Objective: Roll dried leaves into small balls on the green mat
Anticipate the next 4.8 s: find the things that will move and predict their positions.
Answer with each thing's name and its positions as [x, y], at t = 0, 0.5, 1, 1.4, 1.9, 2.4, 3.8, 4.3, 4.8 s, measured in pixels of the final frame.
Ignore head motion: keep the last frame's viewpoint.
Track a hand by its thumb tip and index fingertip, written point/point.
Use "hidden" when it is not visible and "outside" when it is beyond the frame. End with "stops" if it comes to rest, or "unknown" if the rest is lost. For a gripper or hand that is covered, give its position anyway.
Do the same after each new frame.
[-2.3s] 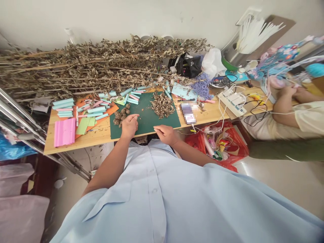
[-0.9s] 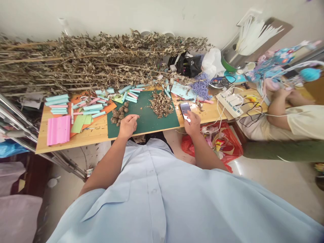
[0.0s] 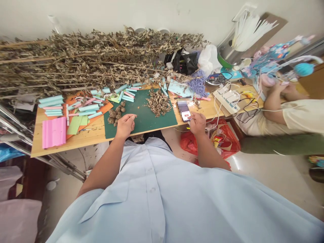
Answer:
right hand: [193, 120]/[190, 112] [192, 118]/[190, 111] [185, 117]/[184, 108] [192, 117]/[191, 107] [191, 115]/[192, 107] [182, 114]/[190, 106] [192, 109]/[192, 104] [191, 109]/[191, 104] unknown

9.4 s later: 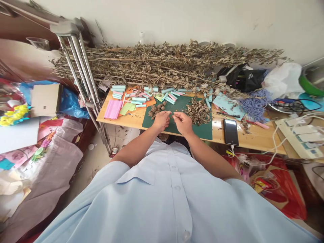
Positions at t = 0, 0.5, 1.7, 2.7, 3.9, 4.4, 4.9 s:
left hand: [172, 110]/[171, 114] [169, 110]/[169, 114] [168, 111]/[168, 113] [169, 114]/[170, 115] [170, 118]/[173, 112] [170, 113]/[170, 110] [169, 111]/[171, 111]
right hand: [174, 116]/[173, 113] [175, 119]/[172, 112] [165, 125]/[164, 115] [174, 118]/[171, 116] [174, 122]/[171, 117] [174, 118]/[174, 114] [169, 121]/[168, 116]

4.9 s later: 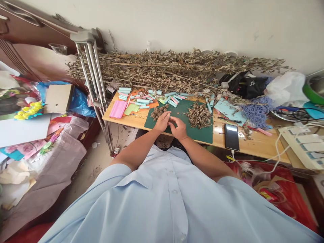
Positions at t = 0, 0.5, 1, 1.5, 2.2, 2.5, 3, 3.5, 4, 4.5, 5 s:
left hand: [171, 113]/[173, 113] [170, 115]/[172, 113] [170, 114]/[172, 117] [171, 117]/[169, 123] [171, 116]/[169, 122] stops
right hand: [170, 123]/[170, 118] [170, 121]/[169, 118] [172, 118]/[176, 116] [174, 117]/[176, 116] [172, 118]/[174, 115] [173, 115]/[176, 114] [173, 118]/[172, 115] [173, 119]/[172, 116] [173, 117]/[175, 114] [174, 118]/[174, 114] [174, 117]/[177, 115]

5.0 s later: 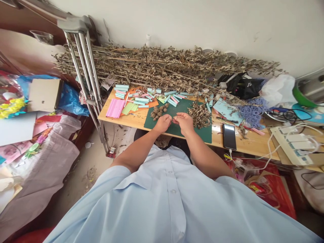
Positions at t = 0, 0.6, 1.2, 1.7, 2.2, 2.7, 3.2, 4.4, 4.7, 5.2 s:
left hand: [171, 118]/[171, 122] [172, 117]/[171, 122] [169, 112]/[171, 116] [169, 111]/[172, 113] [169, 115]/[171, 112] [172, 115]/[171, 120] stops
right hand: [174, 117]/[177, 114] [174, 118]/[172, 115] [176, 120]/[172, 119] [169, 121]/[168, 115] [169, 118]/[171, 115] [175, 115]/[178, 113] [173, 118]/[174, 115] [172, 120]/[172, 114] [173, 118]/[172, 115] [174, 115]/[177, 113]

